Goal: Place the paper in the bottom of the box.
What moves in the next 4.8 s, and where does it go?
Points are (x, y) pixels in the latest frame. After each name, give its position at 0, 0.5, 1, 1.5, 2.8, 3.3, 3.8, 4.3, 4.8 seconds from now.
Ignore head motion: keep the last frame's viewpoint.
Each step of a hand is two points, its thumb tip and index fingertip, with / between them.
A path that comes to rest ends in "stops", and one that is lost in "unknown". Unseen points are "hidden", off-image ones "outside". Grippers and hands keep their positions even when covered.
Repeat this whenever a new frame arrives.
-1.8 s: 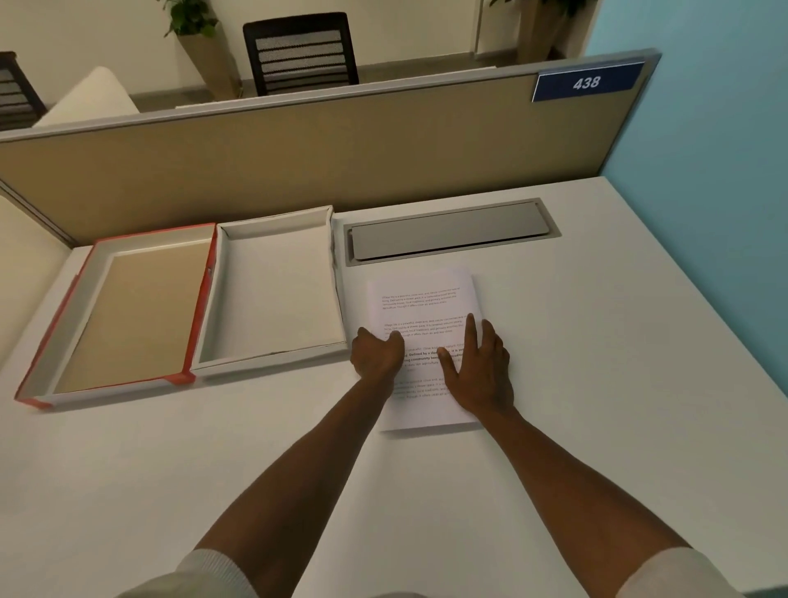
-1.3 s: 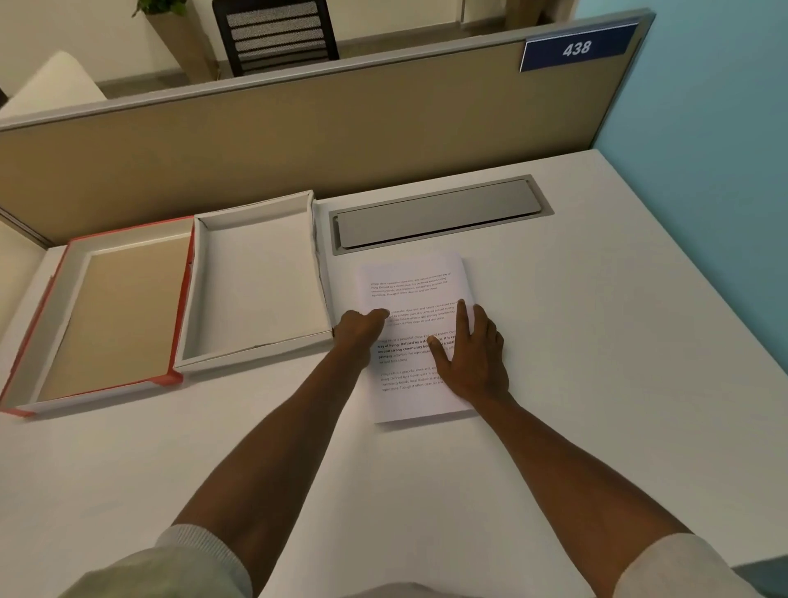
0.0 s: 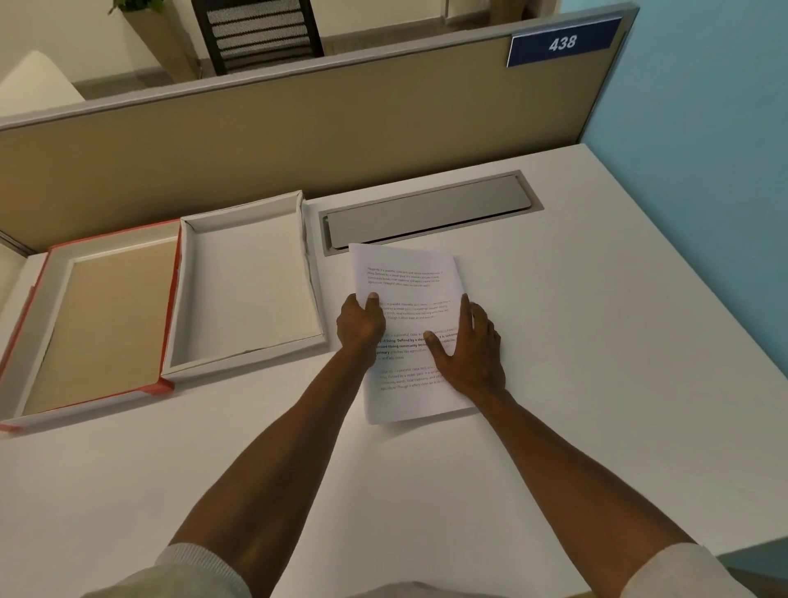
stack of printed paper: (414, 333) (423, 325) (405, 313) (399, 323) (369, 351) (253, 339) (223, 268) (239, 275) (243, 276)
left hand: (374, 292)/(369, 300) (370, 297)/(373, 289) (349, 314)/(338, 286) (338, 328)/(339, 310) (313, 386)/(309, 361) (193, 352)/(201, 341) (175, 267)/(179, 273) (202, 280)/(196, 281) (221, 280)/(196, 265)
right hand: (429, 333)/(464, 300) (462, 275)/(456, 284) (459, 303)/(461, 294) (449, 321)/(462, 304) (421, 374)/(430, 352) (299, 334)/(307, 318) (260, 263)/(273, 261) (273, 270)/(281, 272) (274, 288)/(294, 253)

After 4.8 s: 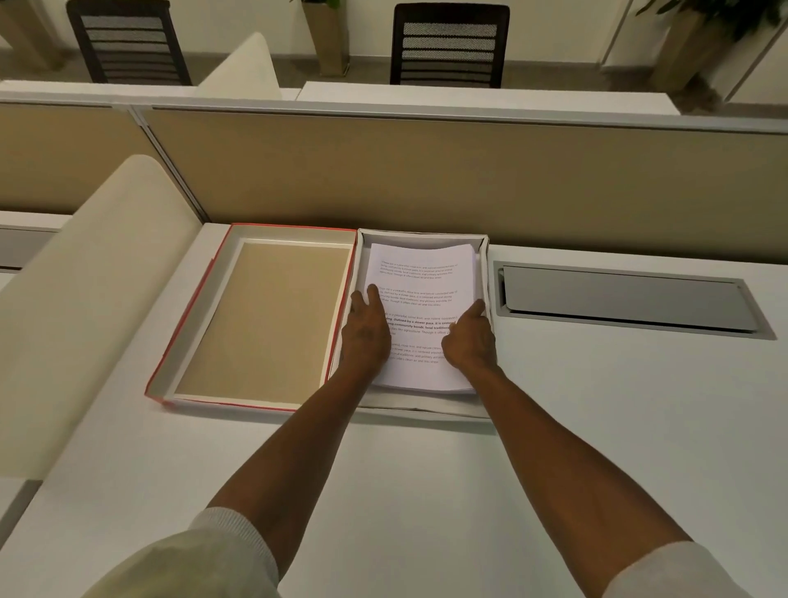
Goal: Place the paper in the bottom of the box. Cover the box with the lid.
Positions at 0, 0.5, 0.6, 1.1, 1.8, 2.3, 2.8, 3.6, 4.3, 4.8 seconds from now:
orange-edged box lid: (264, 318) (264, 318) (264, 318) (264, 318) (264, 318) (264, 318) (264, 318) (264, 318) (242, 313) (254, 307)
left hand: (399, 316)/(375, 290) (392, 324)/(372, 300) (393, 323)/(371, 300) (393, 323)/(372, 302) (401, 328)/(377, 302) (408, 335)/(387, 307) (363, 350)/(349, 318) (193, 373)/(157, 347) (130, 369)/(129, 336) (135, 356)/(123, 326)
right hand: (446, 338)/(475, 307) (438, 337)/(475, 305) (434, 333)/(467, 300) (426, 343)/(451, 313) (425, 346)/(455, 314) (420, 349)/(451, 315) (370, 365)/(393, 328) (297, 423)/(317, 393) (249, 352)/(284, 331) (155, 257)/(167, 275)

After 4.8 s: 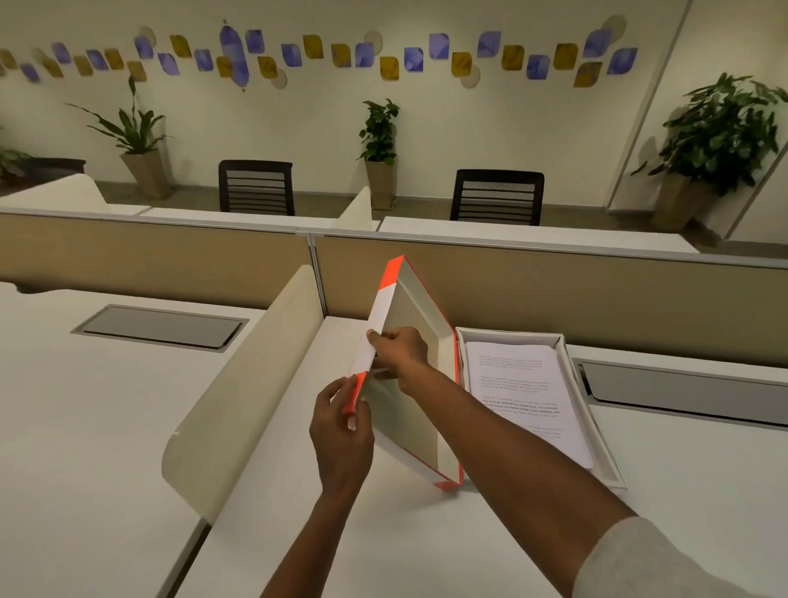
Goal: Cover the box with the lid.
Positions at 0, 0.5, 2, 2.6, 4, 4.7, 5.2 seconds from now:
orange-edged box lid: (412, 376) (402, 348) (522, 378) (533, 396) (521, 401) (514, 401) (515, 401)
left hand: (361, 400)/(355, 377) (365, 384)/(357, 361) (482, 413)/(454, 386) (494, 426)/(467, 396) (483, 436)/(455, 405) (483, 409)/(453, 386) (488, 411)/(457, 378)
right hand: (369, 332)/(373, 345) (411, 314)/(410, 319) (615, 384)/(607, 382) (617, 433)/(608, 422) (599, 441)/(601, 426) (558, 419)/(574, 399) (553, 411)/(573, 390)

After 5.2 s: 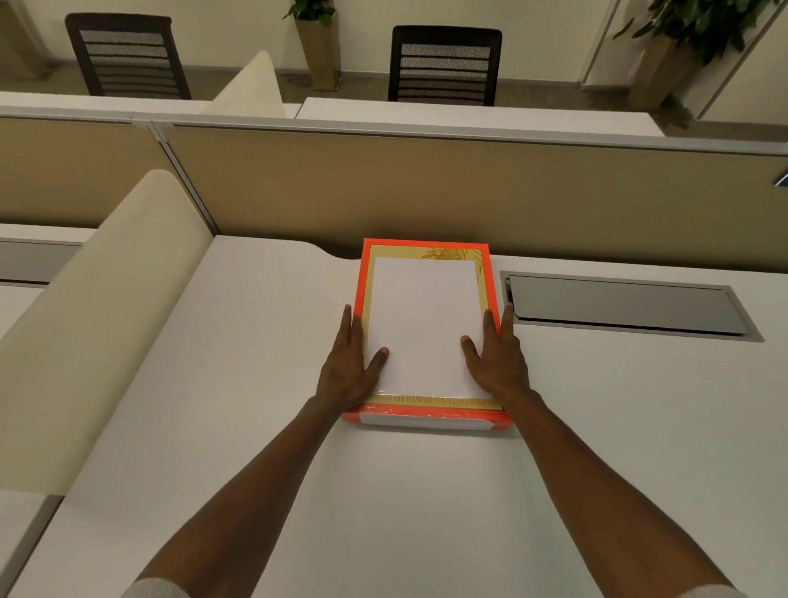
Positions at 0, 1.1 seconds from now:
left hand: (386, 347)/(354, 310) (386, 379)/(356, 334)
right hand: (463, 340)/(489, 313) (463, 372)/(490, 341)

